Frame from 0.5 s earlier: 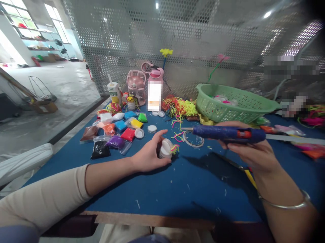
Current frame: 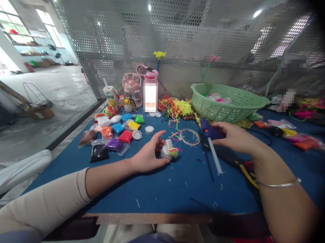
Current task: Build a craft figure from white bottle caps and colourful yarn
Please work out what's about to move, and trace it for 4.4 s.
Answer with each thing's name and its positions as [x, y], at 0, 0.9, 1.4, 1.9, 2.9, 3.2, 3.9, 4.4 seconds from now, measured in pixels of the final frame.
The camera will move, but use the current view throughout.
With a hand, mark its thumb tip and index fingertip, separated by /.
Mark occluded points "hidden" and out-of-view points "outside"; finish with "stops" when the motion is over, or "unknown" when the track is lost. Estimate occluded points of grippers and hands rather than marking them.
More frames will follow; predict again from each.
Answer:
blue hot glue gun: [210, 130] hidden hidden [195, 136] stops
white bottle cap figure with yarn: [169, 150] [172, 157] [172, 157] [172, 157] [172, 157] [172, 157] [173, 153] [173, 153]
neon yellow yarn strand: hidden [173, 136] [174, 129] [175, 124] [179, 149] [181, 153] [177, 153] [177, 153]
left hand: [170, 161]/[165, 132] [169, 138]/[167, 135] [172, 128]/[171, 129] [170, 126]/[168, 127] [178, 147]/[179, 145] [169, 149]/[171, 138] [169, 165]/[172, 161] [170, 163]/[173, 156]
right hand: [209, 140]/[208, 126] [181, 138]/[171, 133] [178, 125]/[171, 114] [181, 121]/[178, 110] [181, 149]/[176, 147] [188, 152]/[185, 153] [183, 155]/[180, 155] [183, 154]/[179, 155]

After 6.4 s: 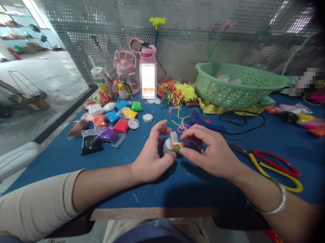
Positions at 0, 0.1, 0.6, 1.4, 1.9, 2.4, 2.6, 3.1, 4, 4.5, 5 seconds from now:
pink yarn strand: [185, 126] [185, 126] [185, 126] [180, 129] [168, 118] [164, 113] [168, 113] [174, 143] [181, 141] stops
left hand: [175, 152]/[169, 123] [175, 148]/[169, 122] [176, 145]/[167, 122] [158, 125]/[156, 117] [156, 123]/[161, 119] [157, 120]/[162, 126] [155, 112]/[159, 124] [172, 132]/[161, 152] [163, 147]/[165, 139] [169, 149]/[175, 141] [172, 148]/[174, 141]
right hand: [182, 146]/[184, 142] [180, 148]/[180, 145] [181, 142]/[179, 149] [185, 131]/[182, 130] [178, 111]/[177, 115] [171, 108]/[173, 112] [187, 107]/[184, 116] [166, 149]/[162, 123] [187, 144]/[187, 149] [187, 147]/[186, 153] [185, 147]/[185, 150]

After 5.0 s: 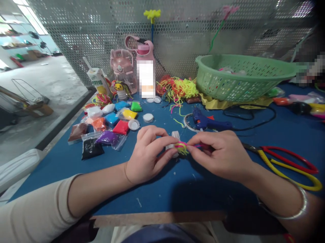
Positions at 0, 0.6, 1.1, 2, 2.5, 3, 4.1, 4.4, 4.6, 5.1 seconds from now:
white bottle cap figure with yarn: [176, 144] [175, 144] [176, 144] [170, 139] [167, 137] [167, 131] [172, 137] [173, 137] [170, 135] [159, 132]
red and yellow handled scissors: [265, 155] [265, 155] [265, 155] [269, 154] [261, 157] hidden [209, 212] [214, 215] [214, 208] [277, 213]
pink yarn strand: [183, 144] [182, 144] [182, 144] [176, 130] [174, 134] [174, 128] [184, 136] [183, 136] [183, 132] [166, 127]
left hand: [174, 150]/[177, 142] [177, 149]/[170, 124] [173, 139]/[167, 118] [177, 145]/[167, 121] [173, 150]/[169, 118] [173, 145]/[165, 112] [176, 154]/[171, 113] [178, 156]/[172, 114] [178, 151]/[170, 114] [165, 145]/[159, 117]
right hand: [188, 147]/[188, 151] [188, 147]/[186, 137] [190, 142]/[187, 135] [271, 161]/[267, 156] [289, 172]/[266, 150] unknown

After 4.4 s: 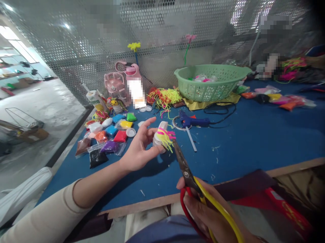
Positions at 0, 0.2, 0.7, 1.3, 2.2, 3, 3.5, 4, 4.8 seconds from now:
white bottle cap figure with yarn: [162, 136] [160, 135] [151, 135] [151, 133] [155, 139] [153, 136] [153, 138] [155, 140] [158, 144]
red and yellow handled scissors: [193, 184] [193, 178] [234, 174] [185, 179] [184, 172] [222, 152] [238, 144] stops
pink yarn strand: [167, 133] [167, 131] [155, 130] [155, 128] [160, 134] [156, 133] [157, 135] [159, 138] [162, 141]
short pink yarn piece: hidden hidden hidden hidden hidden [166, 153] [166, 156] [167, 158] [166, 141]
left hand: [165, 148]/[157, 119] [165, 145]/[156, 119] [156, 143]/[149, 123] [154, 143]/[147, 118] [156, 149]/[151, 123] [157, 144]/[147, 125] [157, 145]/[149, 125] [158, 149]/[152, 126] [161, 154]/[154, 127]
right hand: [184, 191]/[178, 190] [186, 193]/[178, 184] [240, 182]/[219, 182] [191, 184]/[174, 184] [188, 182]/[172, 178] unknown

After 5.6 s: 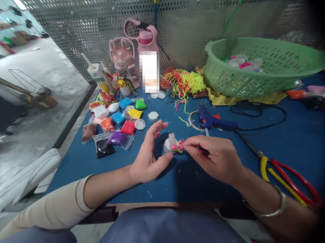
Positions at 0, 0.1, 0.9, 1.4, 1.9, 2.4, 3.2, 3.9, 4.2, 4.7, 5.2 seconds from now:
yellow-green yarn strand: [183, 121] [183, 121] [183, 121] [183, 121] [183, 121] [183, 121] [183, 121] [182, 121] [183, 123] [184, 109] [209, 98]
left hand: [171, 154]/[163, 122] [170, 148]/[163, 120] [174, 143]/[167, 118] [175, 144]/[167, 119] [173, 144]/[166, 120] [171, 143]/[165, 121] [154, 131]/[154, 121] [178, 118]/[182, 116] [182, 119]/[182, 121] [181, 104]/[181, 111] [202, 107]/[206, 102]
right hand: [188, 147]/[182, 148] [188, 146]/[182, 147] [185, 147]/[181, 149] [180, 149]/[179, 144] [177, 144]/[177, 149] [176, 145]/[175, 148] [226, 129]/[217, 132] [215, 150]/[222, 156] [212, 146]/[217, 153] [213, 132]/[213, 124] [223, 96]/[217, 104]

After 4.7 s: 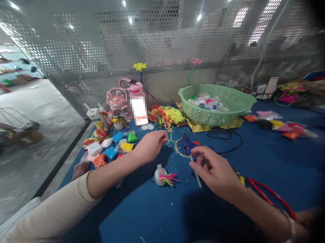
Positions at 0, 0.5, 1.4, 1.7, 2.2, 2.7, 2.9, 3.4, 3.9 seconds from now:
yellow-green yarn strand: [169, 141] [182, 139] [190, 147] [183, 154] [176, 167] [172, 173] [169, 171] [163, 176] [164, 177]
left hand: [165, 138]/[166, 143] [176, 146]/[178, 141] [184, 150]/[184, 142] [176, 152]/[183, 151] [176, 169]/[176, 162] [168, 172]/[170, 173] [148, 165]/[148, 154] [156, 172]/[154, 156] [163, 175]/[157, 157]
right hand: [191, 162]/[191, 154] [188, 137]/[187, 140] [186, 148]/[189, 153] [181, 154]/[184, 160] [175, 167]/[178, 173] [174, 172]/[176, 179] [173, 172]/[175, 178] [168, 177]/[169, 182] [167, 176]/[170, 182]

